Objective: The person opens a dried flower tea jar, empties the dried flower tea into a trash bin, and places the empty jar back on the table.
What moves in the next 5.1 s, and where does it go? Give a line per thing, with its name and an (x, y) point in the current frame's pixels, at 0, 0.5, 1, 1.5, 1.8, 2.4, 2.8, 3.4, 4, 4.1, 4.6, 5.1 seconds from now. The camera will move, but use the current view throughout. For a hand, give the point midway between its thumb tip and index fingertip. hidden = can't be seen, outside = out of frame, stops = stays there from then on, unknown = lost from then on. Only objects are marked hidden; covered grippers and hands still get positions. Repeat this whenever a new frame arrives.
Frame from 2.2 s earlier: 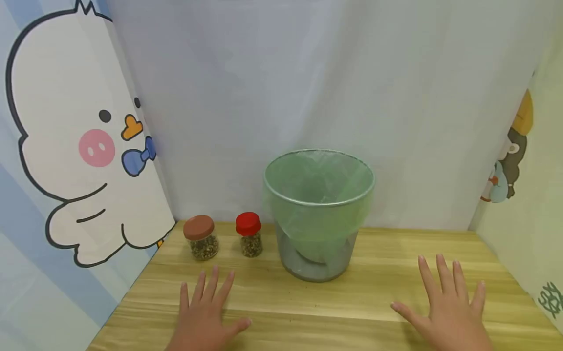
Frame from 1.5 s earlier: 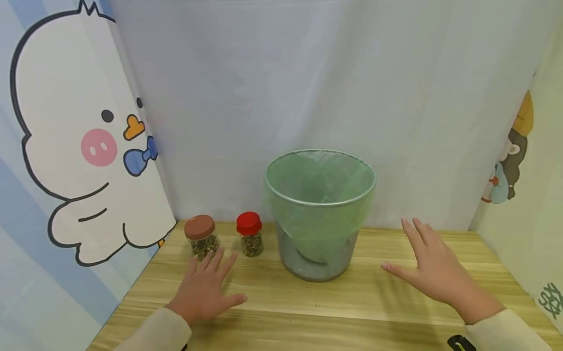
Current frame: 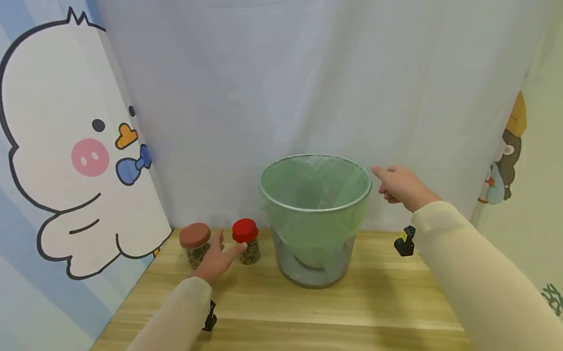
clear jar of dried flower tea: (248, 250) (248, 250) (248, 249) (248, 249) (248, 248) (247, 249) (248, 247) (248, 244) (250, 245) (249, 244) (253, 258) (257, 264)
bright red jar lid: (245, 229) (245, 229) (245, 230) (244, 230) (245, 229) (244, 230) (245, 227) (245, 224) (251, 226) (250, 225) (256, 238) (262, 243)
left hand: (232, 231) (235, 233) (242, 234) (242, 232) (245, 231) (248, 233) (254, 236) (255, 236) (258, 233) (258, 234) (260, 248) (267, 254)
right hand: (365, 173) (356, 179) (356, 183) (356, 183) (357, 183) (357, 183) (354, 183) (356, 182) (356, 183) (356, 183) (356, 183) (353, 174)

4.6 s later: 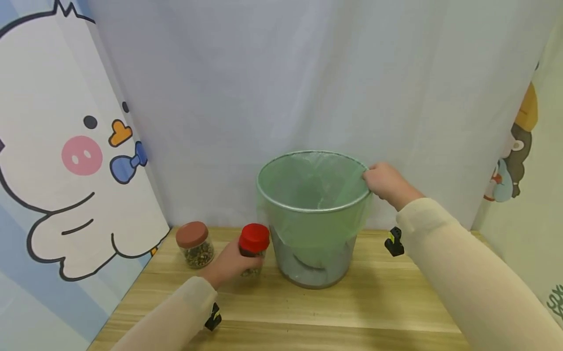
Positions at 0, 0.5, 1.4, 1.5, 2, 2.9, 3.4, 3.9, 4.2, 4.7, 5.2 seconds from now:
clear jar of dried flower tea: (252, 258) (255, 266) (275, 281) (279, 284) (296, 298) (293, 299) (296, 304) (293, 304) (294, 304) (299, 311) (305, 316)
bright red jar lid: (254, 238) (260, 243) (286, 267) (289, 271) (307, 285) (305, 286) (309, 291) (307, 293) (309, 295) (314, 304) (324, 309)
left hand: (259, 247) (266, 254) (284, 275) (287, 278) (304, 289) (300, 290) (303, 295) (301, 295) (303, 296) (307, 298) (315, 304)
right hand: (358, 181) (355, 171) (357, 175) (357, 174) (355, 175) (363, 196) (352, 231) (326, 260) (316, 268) (298, 282) (306, 289)

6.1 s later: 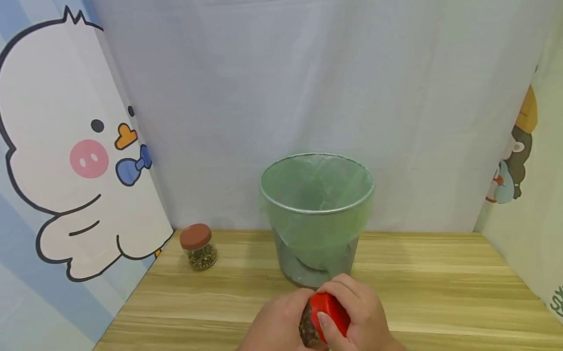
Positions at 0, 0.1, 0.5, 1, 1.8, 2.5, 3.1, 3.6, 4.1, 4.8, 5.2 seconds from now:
bright red jar lid: (331, 316) (332, 318) (334, 332) (333, 328) (337, 322) (342, 319) (357, 315) (360, 336) (365, 340) (379, 274) (381, 254)
left hand: (323, 311) (324, 312) (324, 322) (324, 321) (320, 323) (319, 321) (317, 319) stops
right hand: (313, 293) (314, 295) (320, 306) (318, 305) (322, 296) (325, 292) (335, 293) (335, 318) (343, 327) (361, 266) (366, 250)

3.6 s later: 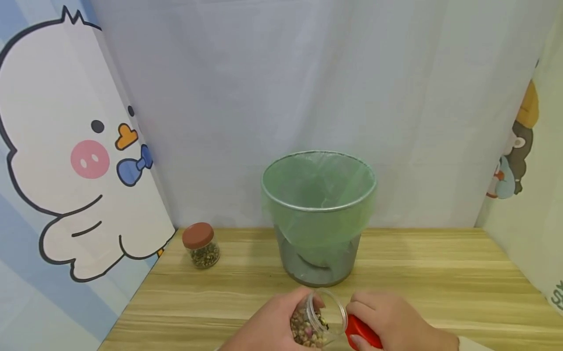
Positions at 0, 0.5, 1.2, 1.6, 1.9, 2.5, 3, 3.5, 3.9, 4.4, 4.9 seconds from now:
bright red jar lid: (363, 332) (368, 336) (381, 271) (383, 251) (383, 245) (385, 232) (383, 233) (383, 236) (382, 236) (379, 237) (378, 244)
right hand: (339, 315) (346, 323) (363, 262) (367, 247) (367, 241) (370, 229) (370, 231) (371, 233) (369, 233) (368, 236) (367, 241)

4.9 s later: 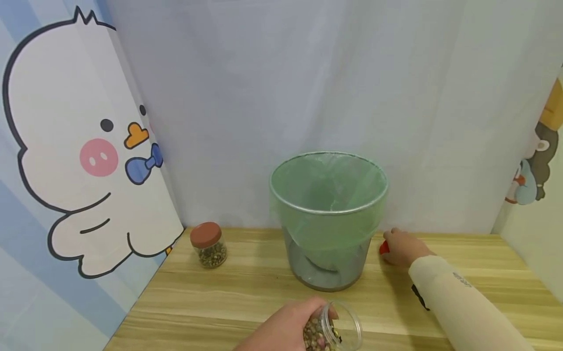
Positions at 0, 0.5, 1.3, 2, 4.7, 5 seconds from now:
clear jar of dried flower tea: (328, 331) (326, 329) (326, 328) (322, 326) (314, 311) (314, 311)
left hand: (330, 323) (328, 322) (328, 321) (327, 316) (323, 309) (321, 309)
right hand: (377, 245) (376, 245) (380, 236) (378, 213) (369, 179) (369, 179)

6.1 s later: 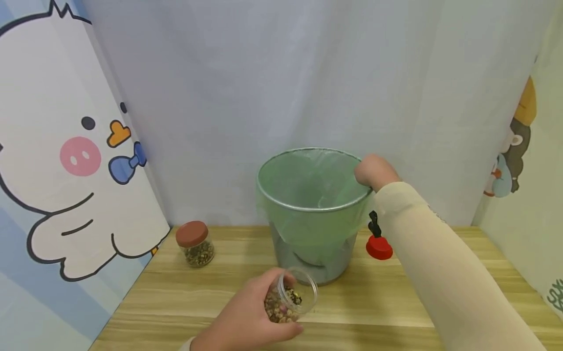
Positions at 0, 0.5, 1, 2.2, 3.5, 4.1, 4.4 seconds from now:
clear jar of dried flower tea: (288, 297) (266, 278) (253, 235) (240, 149) (249, 152) (252, 154) (254, 154)
left hand: (296, 297) (274, 278) (259, 238) (241, 158) (245, 158) stops

